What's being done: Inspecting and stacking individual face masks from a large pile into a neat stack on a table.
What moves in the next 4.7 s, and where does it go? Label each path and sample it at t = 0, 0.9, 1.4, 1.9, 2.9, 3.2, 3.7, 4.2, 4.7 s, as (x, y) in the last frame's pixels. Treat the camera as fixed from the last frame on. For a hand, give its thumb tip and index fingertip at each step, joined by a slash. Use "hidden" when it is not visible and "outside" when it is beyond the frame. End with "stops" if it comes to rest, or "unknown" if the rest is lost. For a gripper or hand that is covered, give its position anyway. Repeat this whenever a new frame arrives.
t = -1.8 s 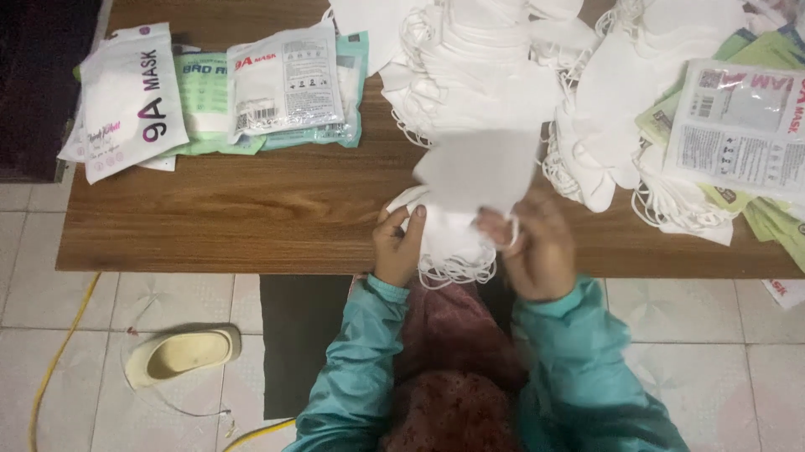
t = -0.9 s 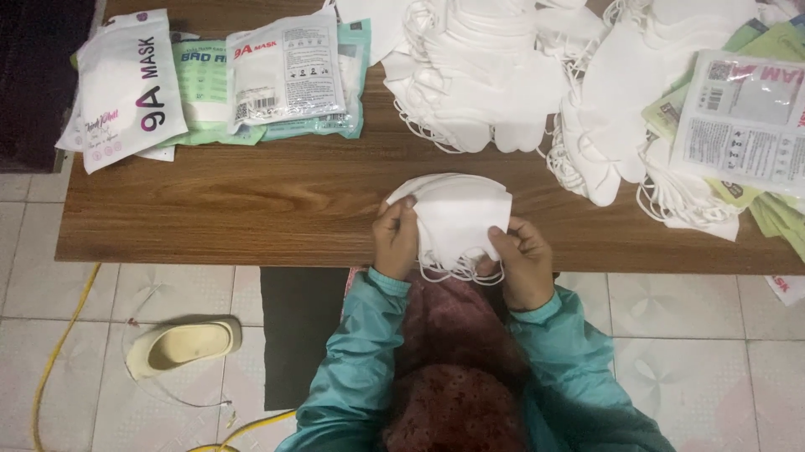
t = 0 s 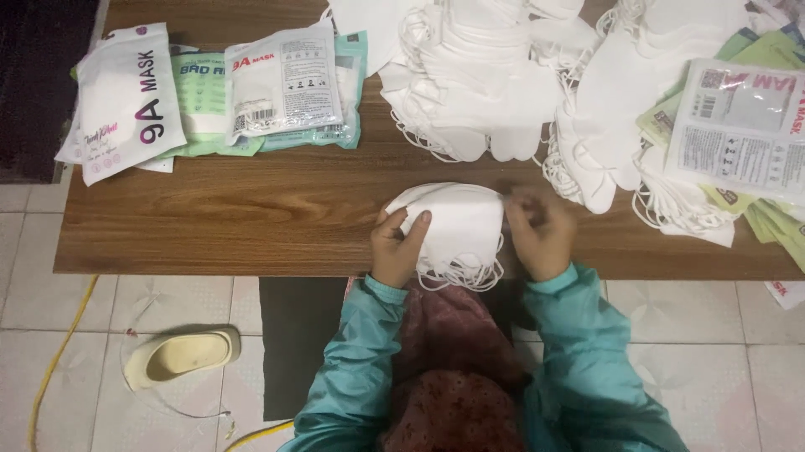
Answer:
stack of white face masks: (453, 226) (465, 223) (461, 224) (457, 225) (460, 214) (459, 206) (458, 216) (460, 215) (467, 218)
white folded face mask: hidden (459, 106) (505, 137) (500, 138) (511, 143) stops
white folded face mask: hidden hidden hidden hidden (496, 177) (447, 206) (454, 218) (452, 219) (468, 215)
left hand: (427, 216)/(424, 209) (428, 214)/(427, 207) (429, 214)/(427, 206) (429, 215)/(426, 208) (434, 203)/(431, 207) (427, 203)/(431, 202) (436, 205)/(436, 202) (434, 212)/(438, 201) (441, 208)/(442, 202)
right hand: (507, 199)/(517, 192) (505, 106)/(492, 97) (533, 139)/(557, 104) (530, 143)/(547, 122) (513, 182)/(523, 181) (448, 220)/(459, 210) (473, 199)/(467, 198) (453, 198)/(446, 193) (518, 154)/(558, 113)

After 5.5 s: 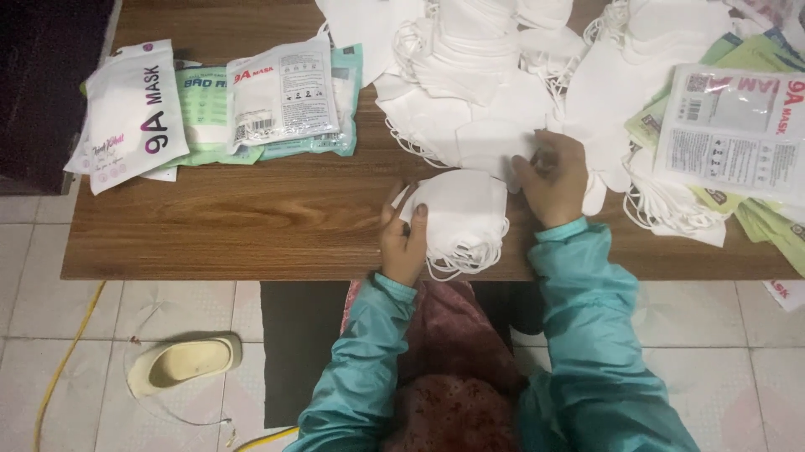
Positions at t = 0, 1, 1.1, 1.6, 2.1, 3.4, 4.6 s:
stack of white face masks: (459, 213) (458, 226) (463, 217) (463, 217) (477, 204) (524, 162) (524, 162)
small stack of white face masks: hidden hidden hidden (392, 212) (413, 215) (453, 221) (451, 228)
loose bundle of white face masks: (673, 207) (673, 207) (673, 207) (673, 207) (673, 207) (667, 196) (601, 160)
white folded face mask: (496, 148) (462, 197) (454, 197) hidden hidden hidden hidden
left hand: (423, 207)/(415, 183) (426, 209)/(428, 199) (436, 217)/(433, 248) (354, 216)/(359, 207) (386, 207)/(391, 194) (428, 211)/(430, 210) (424, 217)/(429, 214)
right hand: (520, 161)/(538, 136) (504, 186)/(505, 182) (473, 207)/(471, 194) (491, 212)/(501, 195) (456, 220)/(510, 169) (664, 218)/(682, 192) (616, 190)/(620, 162)

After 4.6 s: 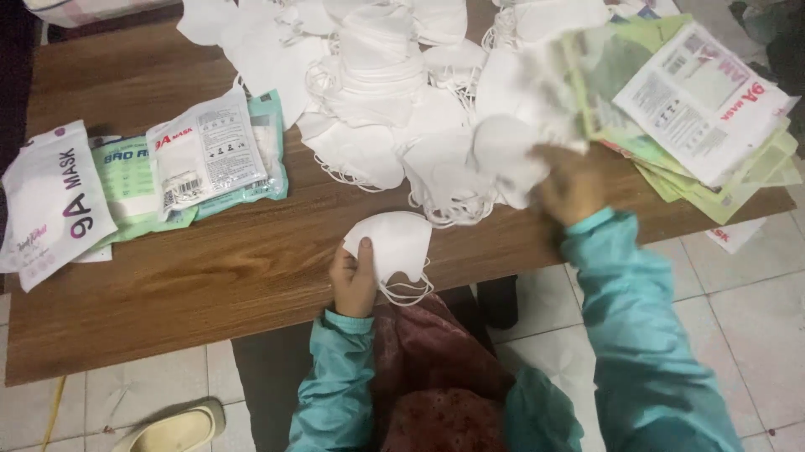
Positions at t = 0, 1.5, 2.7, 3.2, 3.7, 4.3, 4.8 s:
small stack of white face masks: (392, 246) (384, 244) (394, 273) (398, 282) (405, 285) (398, 279) (391, 249)
white folded face mask: hidden (423, 201) (396, 272) (400, 282) (406, 284) (398, 279) (392, 246)
left hand: (364, 241)/(369, 237) (360, 235)/(369, 236) (366, 255)/(380, 242) (378, 258)/(395, 254) (377, 259)/(399, 262) (382, 260)/(394, 259) (351, 243)/(365, 236)
right hand: (538, 178)/(533, 151) (415, 230)/(416, 227) (410, 248)/(407, 247) (399, 259)/(402, 252) (405, 258)/(406, 251) (398, 242)/(394, 237) (428, 204)/(437, 182)

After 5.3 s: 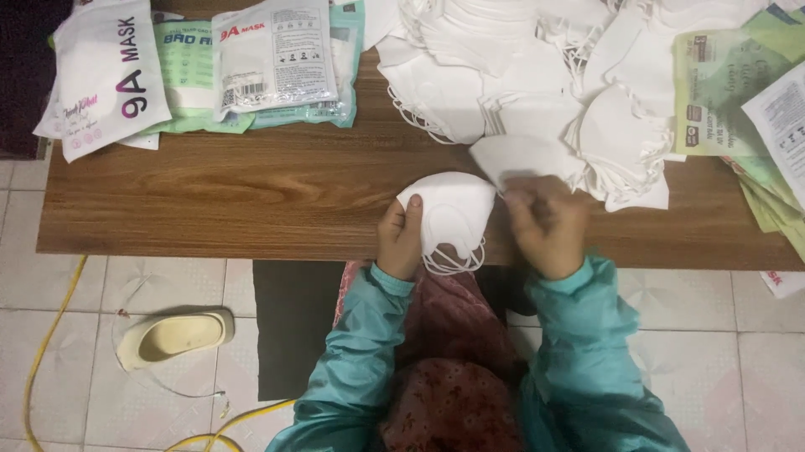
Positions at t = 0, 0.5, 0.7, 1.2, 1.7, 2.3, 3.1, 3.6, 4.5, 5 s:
white folded face mask: (522, 158) (452, 204) (452, 204) (449, 207) (451, 209) hidden hidden hidden hidden hidden
white folded face mask: hidden hidden hidden hidden (534, 143) (448, 199) (453, 206) hidden hidden hidden
white folded face mask: hidden hidden hidden hidden hidden hidden hidden (480, 182) (454, 206) (454, 207)
right hand: (502, 194)/(506, 187) (432, 237)/(425, 233) (427, 235)/(419, 233) (513, 177)/(521, 167) (523, 187)/(520, 181) (430, 244)/(422, 235) (510, 173)/(515, 166) (472, 209)/(479, 203) (504, 188)/(509, 179) (543, 177)/(543, 168)

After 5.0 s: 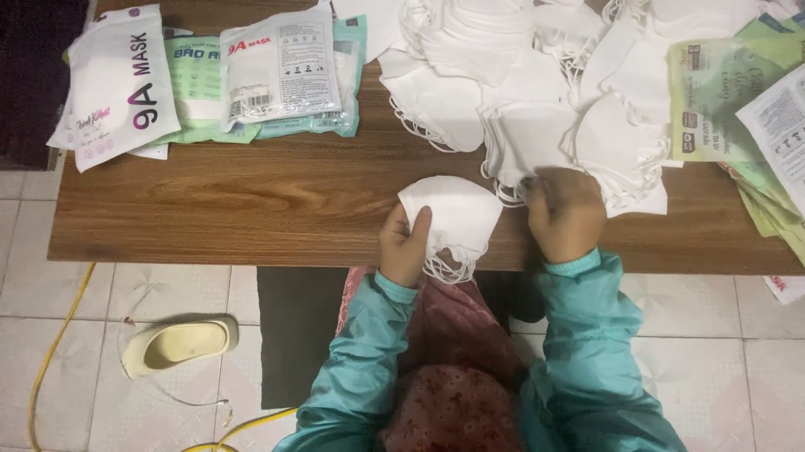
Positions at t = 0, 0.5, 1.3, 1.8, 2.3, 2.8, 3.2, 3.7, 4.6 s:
white folded face mask: (533, 146) (453, 202) (451, 212) hidden hidden hidden hidden hidden hidden
white folded face mask: hidden hidden hidden (460, 196) (444, 207) (447, 206) hidden hidden hidden
white folded face mask: hidden hidden hidden hidden hidden (526, 141) (457, 187) (438, 205) hidden
right hand: (539, 184)/(538, 175) (444, 243)/(447, 243) (508, 179)/(511, 170) (460, 230)/(458, 224) (469, 211)/(475, 207) (523, 175)/(524, 168) (460, 225)/(459, 220) (495, 195)/(514, 182) (431, 248)/(429, 239)

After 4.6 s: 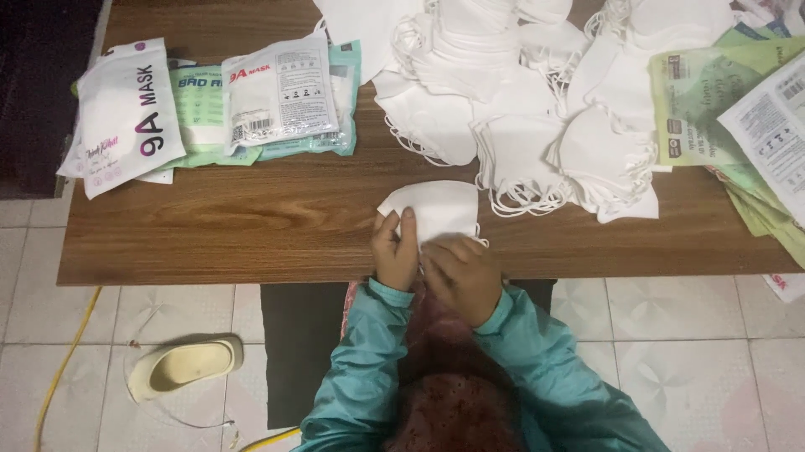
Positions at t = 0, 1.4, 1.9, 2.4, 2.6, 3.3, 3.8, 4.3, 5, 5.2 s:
white folded face mask: hidden hidden hidden (516, 152) (456, 201) (444, 213) (445, 215) hidden hidden hidden
white folded face mask: hidden hidden hidden hidden hidden hidden (515, 147) (449, 211) (450, 219) (450, 220)
left hand: (409, 213)/(418, 207) (399, 212)/(402, 193) (411, 213)/(409, 208) (412, 213)/(412, 207) stops
right hand: (422, 256)/(421, 248) (429, 248)/(427, 239) (472, 201)/(479, 188) (506, 192)/(512, 184) (467, 235)/(467, 225) (481, 194)/(484, 187) (506, 183)/(508, 176) (432, 252)/(429, 246) (503, 192)/(507, 172) (511, 183)/(510, 174)

